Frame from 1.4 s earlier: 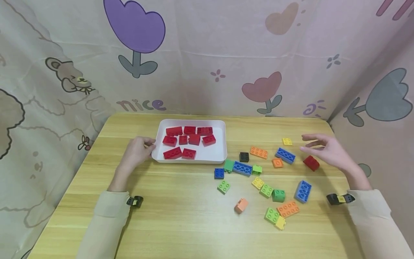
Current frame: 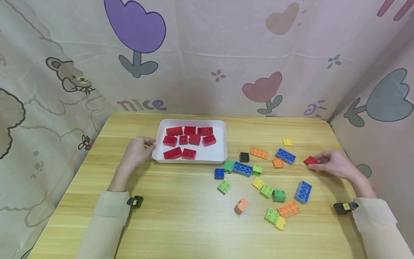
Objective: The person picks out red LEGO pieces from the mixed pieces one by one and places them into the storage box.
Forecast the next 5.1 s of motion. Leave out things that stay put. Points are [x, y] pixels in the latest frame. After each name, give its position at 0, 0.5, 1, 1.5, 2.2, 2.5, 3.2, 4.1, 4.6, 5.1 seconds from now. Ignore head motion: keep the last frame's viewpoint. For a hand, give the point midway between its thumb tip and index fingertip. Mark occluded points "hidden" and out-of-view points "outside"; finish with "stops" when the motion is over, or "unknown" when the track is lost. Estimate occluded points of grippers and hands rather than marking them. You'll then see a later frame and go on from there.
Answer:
small red LEGO brick: [312, 163] [309, 161] [305, 153] [292, 146] [274, 139] [268, 137] [252, 135] [229, 139] [219, 141] [211, 147]
right hand: [309, 164] [309, 162] [305, 155] [291, 148] [273, 140] [267, 138] [252, 135] [227, 139] [216, 142] [207, 148]

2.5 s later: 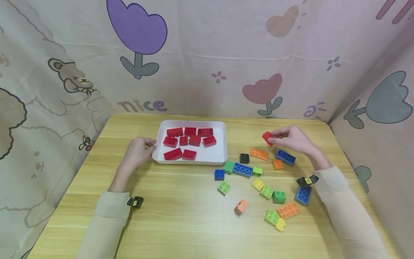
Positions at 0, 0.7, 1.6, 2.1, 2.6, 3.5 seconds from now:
small red LEGO brick: [268, 138] [252, 136] [229, 140] [219, 142] [211, 148] [208, 154]
right hand: [267, 139] [252, 136] [228, 140] [217, 143] [207, 149] [201, 155]

